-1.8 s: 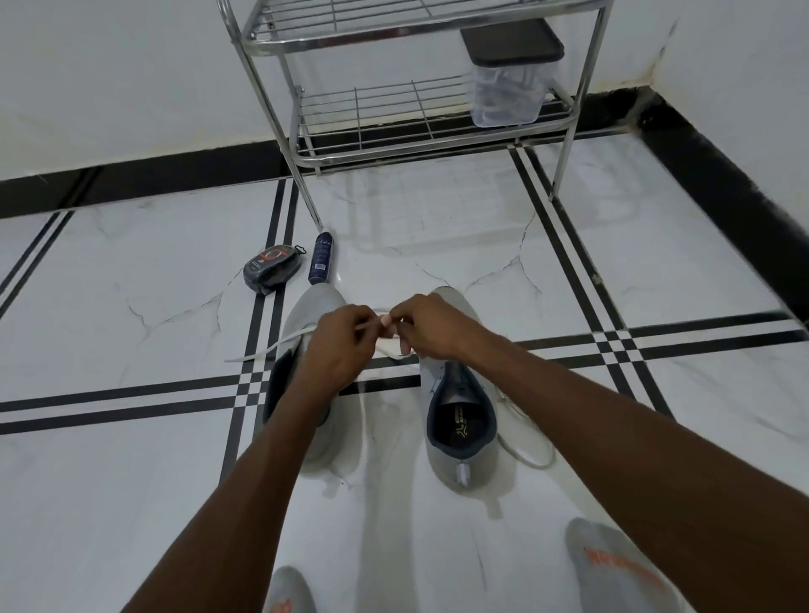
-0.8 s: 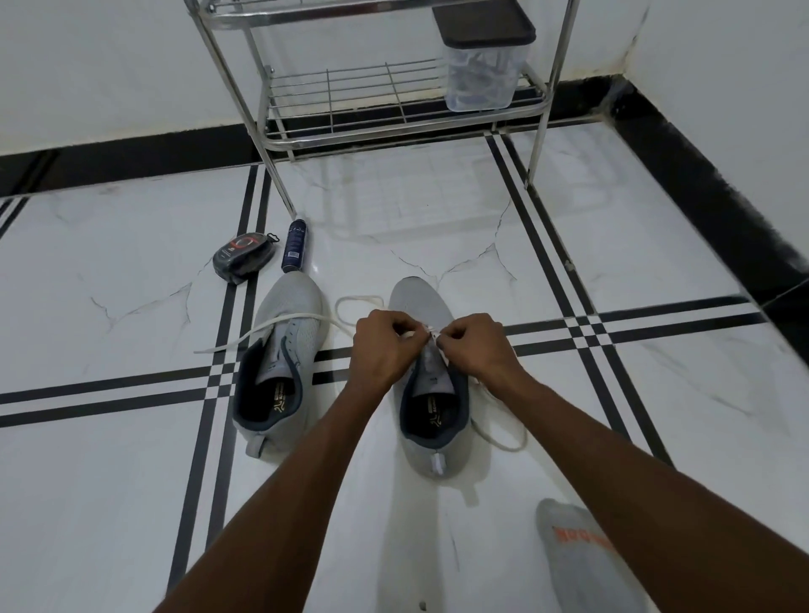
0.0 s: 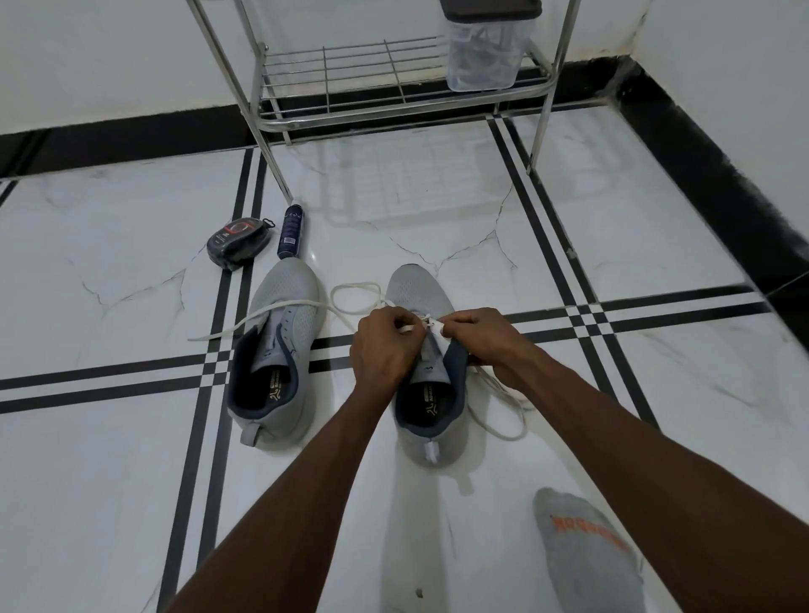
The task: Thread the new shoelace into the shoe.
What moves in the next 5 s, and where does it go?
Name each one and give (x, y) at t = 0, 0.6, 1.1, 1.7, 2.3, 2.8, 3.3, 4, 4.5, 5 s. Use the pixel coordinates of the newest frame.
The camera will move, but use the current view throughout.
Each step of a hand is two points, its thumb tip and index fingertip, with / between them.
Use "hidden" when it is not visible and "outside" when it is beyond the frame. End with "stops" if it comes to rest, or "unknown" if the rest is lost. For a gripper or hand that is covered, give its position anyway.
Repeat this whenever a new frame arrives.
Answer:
gray sneaker with navy lining: (427, 365) (428, 370) (426, 373) (416, 375) (414, 372) (414, 373) (414, 373) (414, 373) (413, 373) (412, 363)
white shoelace: (411, 319) (416, 320) (415, 324) (414, 325) (425, 327) (453, 292) (425, 288) (413, 304) (392, 316) (387, 309)
left hand: (418, 319)/(416, 319) (433, 321)/(430, 351) (422, 332)/(420, 356) (415, 339)/(416, 358) (416, 336)/(412, 360) (452, 295)/(446, 298) (401, 283)/(377, 250) (413, 288)/(411, 286) (408, 352)/(391, 343) (393, 331)/(399, 328)
right hand: (445, 330)/(433, 327) (437, 324)/(435, 331) (432, 331)/(428, 328) (439, 320)/(439, 323) (455, 341)/(448, 325) (457, 262)/(465, 279) (460, 268)/(465, 281) (428, 286)/(431, 293) (409, 321)/(409, 324) (410, 328)/(413, 330)

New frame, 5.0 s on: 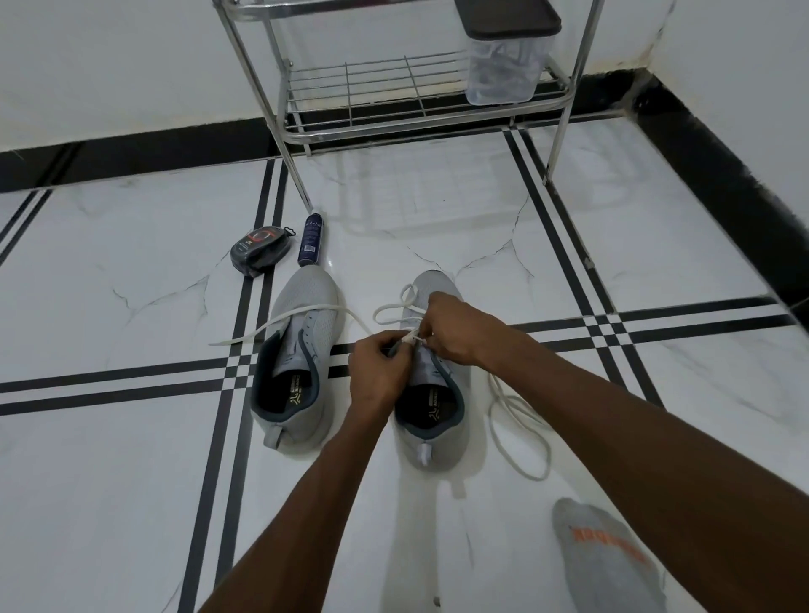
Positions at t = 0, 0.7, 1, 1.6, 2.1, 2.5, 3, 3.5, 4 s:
gray sneaker with navy lining: (431, 370) (437, 362) stops
white shoelace: (406, 316) (408, 311) (384, 317) (373, 318) (383, 327) (401, 328) (366, 311) (378, 297) (377, 305)
left hand: (412, 338)/(418, 335) (418, 329)/(418, 334) (328, 307)/(325, 303) (288, 288)/(279, 277) (352, 296)/(356, 298) (416, 325)/(402, 336) (340, 274)/(343, 307) (349, 287)/(353, 320) (347, 281)/(346, 297)
right hand: (429, 335)/(431, 338) (428, 316)/(439, 330) (436, 333)/(438, 345) (440, 334)/(439, 342) (439, 333)/(433, 338) (438, 333)/(433, 338) (395, 297)/(386, 313) (424, 265)/(417, 255) (397, 293)/(390, 302)

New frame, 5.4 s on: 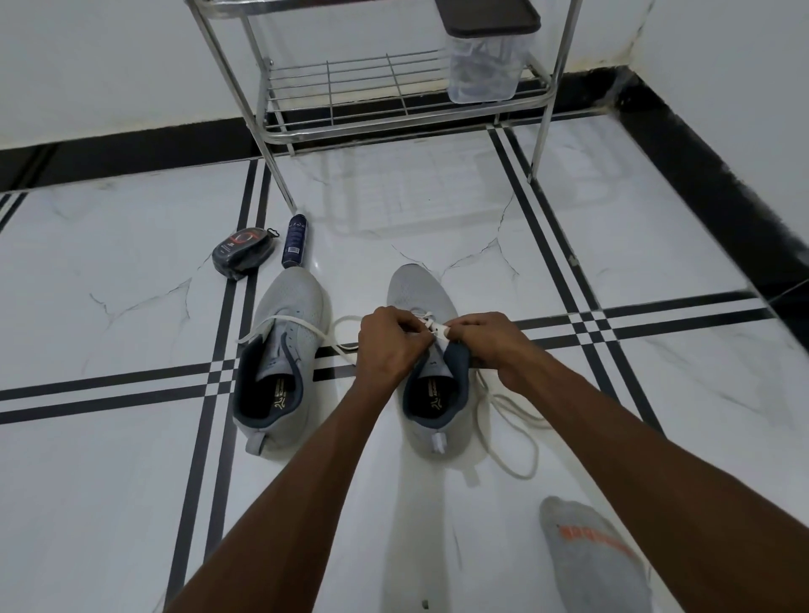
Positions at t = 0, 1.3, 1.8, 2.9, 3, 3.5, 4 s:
white shoelace: (422, 325) (429, 322) (436, 316) (435, 288) (438, 288) (430, 308) (401, 310)
left hand: (427, 333)/(427, 330) (432, 336)/(427, 351) (427, 339)/(418, 352) (415, 277)/(405, 268) (441, 287)/(421, 247) (429, 294)/(428, 288) (385, 299)/(369, 289)
right hand: (449, 336)/(442, 331) (462, 305)/(466, 278) (449, 318)/(445, 292) (466, 276)/(472, 286) (461, 281)/(467, 289) (443, 288)/(444, 293) (419, 295)/(411, 303)

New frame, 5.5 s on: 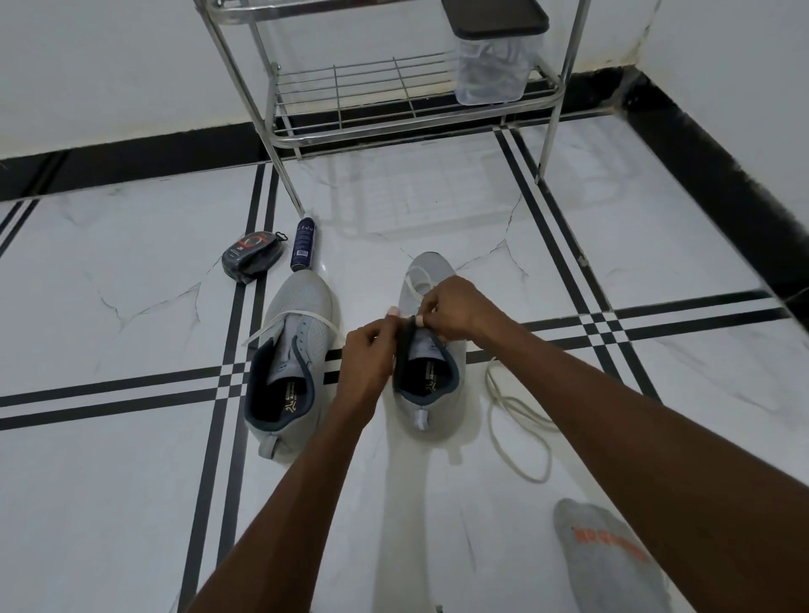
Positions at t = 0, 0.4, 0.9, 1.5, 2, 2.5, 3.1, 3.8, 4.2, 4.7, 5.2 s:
white shoelace: (416, 298) (427, 302) (421, 310) (414, 318) (409, 328) (366, 314) (378, 309) (388, 316) (426, 301) (431, 309) (432, 307)
left hand: (396, 312)/(415, 327) (407, 322)/(413, 330) (410, 322)/(411, 313) (400, 316)/(401, 321) (401, 341)/(398, 353) (342, 276)/(351, 310) (341, 295)/(347, 325) (362, 285)/(358, 291) (421, 307)/(420, 314) (432, 320)/(431, 324) (433, 318)/(427, 314)
right hand: (420, 318)/(423, 321) (402, 325)/(429, 343) (413, 321)/(423, 337) (422, 323)/(426, 336) (422, 323)/(423, 331) (382, 311)/(380, 322) (414, 285)/(404, 250) (423, 297)/(419, 278) (442, 329)/(456, 341) (458, 330)/(450, 332) (450, 328)/(448, 331)

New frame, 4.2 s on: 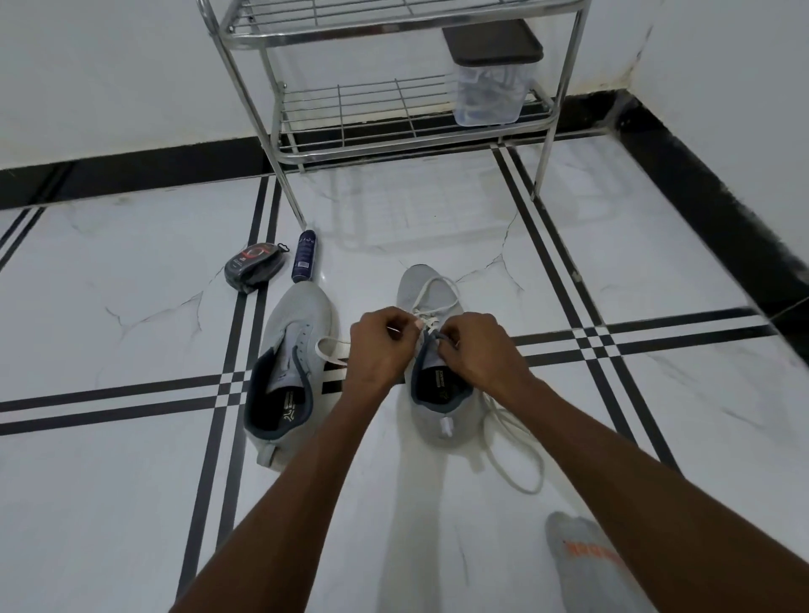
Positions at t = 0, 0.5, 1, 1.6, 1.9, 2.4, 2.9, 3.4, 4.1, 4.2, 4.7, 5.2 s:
gray sneaker with navy lining: (437, 355) (430, 359) (432, 360) (429, 362) (430, 362) (426, 363) stops
white shoelace: (423, 315) (428, 323) (429, 320) (444, 327) (429, 326) (431, 339) (449, 330) (444, 306) (439, 319) (439, 318) (416, 324) (404, 327)
left hand: (418, 320)/(417, 327) (429, 333)/(428, 337) (430, 331)/(425, 328) (435, 343)/(434, 364) (434, 340)/(434, 361) (432, 345)/(431, 363) (423, 333)/(422, 340) (434, 290)/(417, 270) (433, 310)/(433, 299) (441, 316)/(440, 309) (411, 324)/(389, 315) (397, 346)/(400, 351)
right hand: (439, 342)/(452, 354) (454, 344)/(446, 345) (447, 341)/(445, 344) (526, 304)/(521, 311) (450, 342)/(442, 328) (446, 348)/(437, 342) (460, 345)/(465, 345) (474, 293)/(483, 300) (450, 298)/(451, 302) (447, 300)/(451, 303) (430, 311)/(425, 312) (421, 355)/(419, 358)

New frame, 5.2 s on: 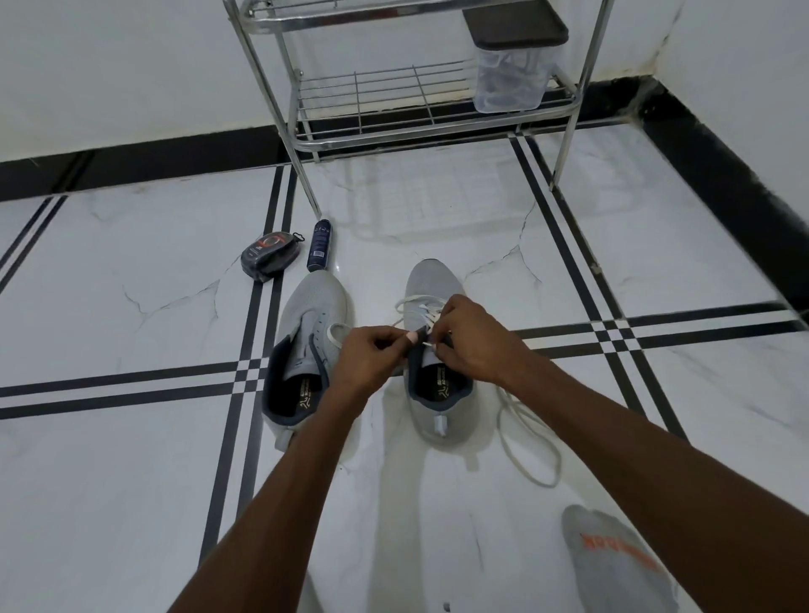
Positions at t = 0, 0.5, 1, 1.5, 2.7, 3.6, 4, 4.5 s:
white shoelace: (421, 316) (422, 315) (386, 322) (390, 322) (387, 314) (386, 326) (407, 320) (436, 305)
left hand: (413, 335)/(416, 340) (416, 339)/(419, 344) (305, 312)/(296, 298) (332, 301)/(325, 284) (374, 281)/(377, 310) (386, 303)/(381, 319) (393, 286)/(386, 293) (439, 320)/(440, 319)
right hand: (438, 344)/(436, 347) (433, 341)/(433, 340) (426, 346)/(430, 351) (431, 344)/(433, 347) (390, 305)/(383, 304) (393, 312)/(391, 324) (429, 305)/(420, 296) (458, 326)/(457, 330)

